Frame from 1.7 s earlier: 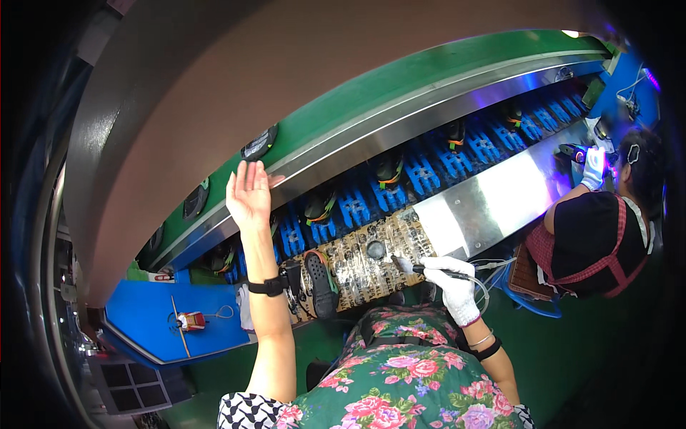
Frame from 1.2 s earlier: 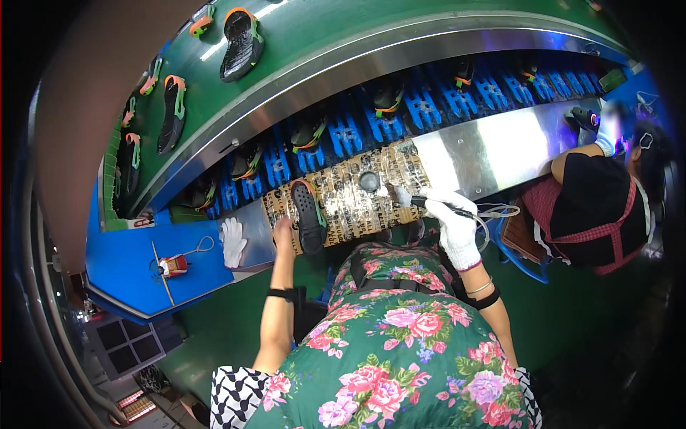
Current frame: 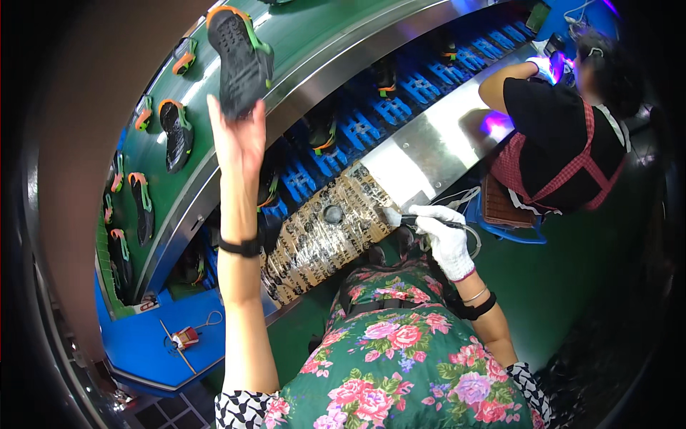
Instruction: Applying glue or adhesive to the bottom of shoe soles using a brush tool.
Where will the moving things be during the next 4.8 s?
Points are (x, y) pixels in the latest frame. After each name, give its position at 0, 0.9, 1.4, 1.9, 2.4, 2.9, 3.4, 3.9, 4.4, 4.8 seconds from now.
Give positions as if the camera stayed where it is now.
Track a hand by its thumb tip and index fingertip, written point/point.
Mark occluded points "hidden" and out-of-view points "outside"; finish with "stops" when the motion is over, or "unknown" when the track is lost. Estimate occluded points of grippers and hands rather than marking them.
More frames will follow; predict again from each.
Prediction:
glue brush with feed tube: (416, 221) (423, 204) (420, 198) (424, 195) (449, 184) (415, 176) (386, 180) (346, 182) (349, 176) (359, 181)
black sole with orange and green trim: (240, 62) (258, 41) (247, 50) stops
black sole with orange and green trim: hidden outside outside outside (320, 93) (377, 187) (364, 192) (347, 174) (340, 177) (338, 178)
left hand: (209, 99)/(234, 84) (281, 55)/(257, 44) outside outside/(309, 2) (310, 123)/(297, 108) (363, 210)/(372, 184) (307, 185)/(349, 161) (310, 200)/(362, 184) (308, 189)/(356, 174) (308, 196)/(355, 178)
right hand: (424, 221)/(418, 211) (427, 207)/(426, 198) (422, 199)/(418, 193) (428, 199)/(424, 189) (454, 188)/(451, 183) (422, 191)/(418, 169) (393, 200)/(386, 187) (358, 217)/(341, 199) (374, 205)/(362, 186) (373, 214)/(368, 192)

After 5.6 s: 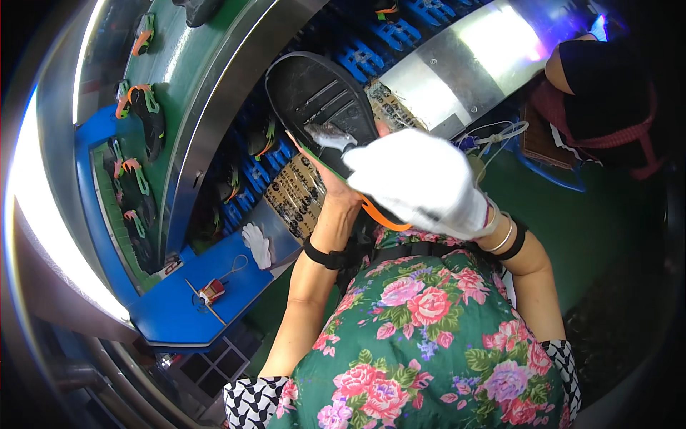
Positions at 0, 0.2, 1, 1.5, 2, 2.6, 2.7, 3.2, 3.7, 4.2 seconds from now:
glue brush with feed tube: (352, 147) (364, 167) (379, 184) (390, 186) (399, 183) (399, 176) (398, 177) (406, 180) (417, 182) (399, 205)
black sole with orange and green trim: (327, 123) (327, 127) (313, 129) (318, 128) (323, 118) (320, 112) (320, 112) (319, 112) (325, 112) (304, 124)
left hand: (287, 142)/(368, 115) (278, 146)/(364, 121) (276, 144)/(339, 113) (268, 148)/(348, 116) (277, 134)/(353, 105) (277, 123)/(354, 106) (279, 121)/(354, 105) (286, 117)/(358, 113) (293, 124)/(367, 116) (260, 147)/(348, 123)
right hand: (379, 190)/(358, 176) (388, 193)/(375, 182) (399, 212)/(390, 202) (413, 208)/(405, 200) (419, 196)/(413, 189) (418, 189)/(416, 183) (416, 190)/(415, 185) (419, 190)/(420, 185) (429, 192)/(428, 184) (412, 216)/(412, 208)

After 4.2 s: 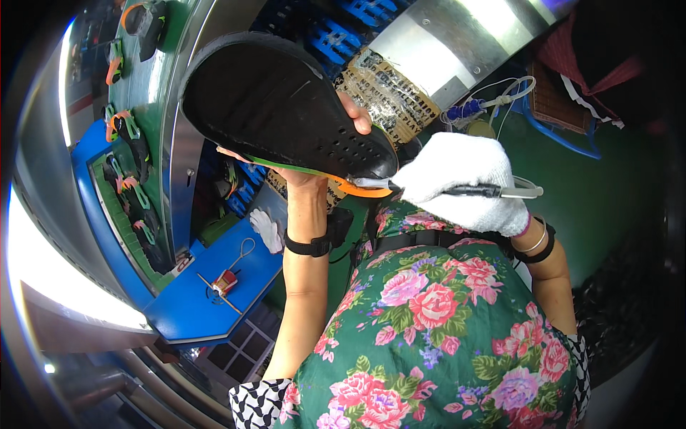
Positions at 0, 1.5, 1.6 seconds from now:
glue brush with feed tube: (403, 187) (383, 197) (383, 196)
left hand: (239, 146)/(334, 101) (223, 148)/(310, 82) (228, 141)/(312, 85)
right hand: (418, 198)/(417, 189) (411, 222)/(403, 221) (411, 222)/(402, 221)

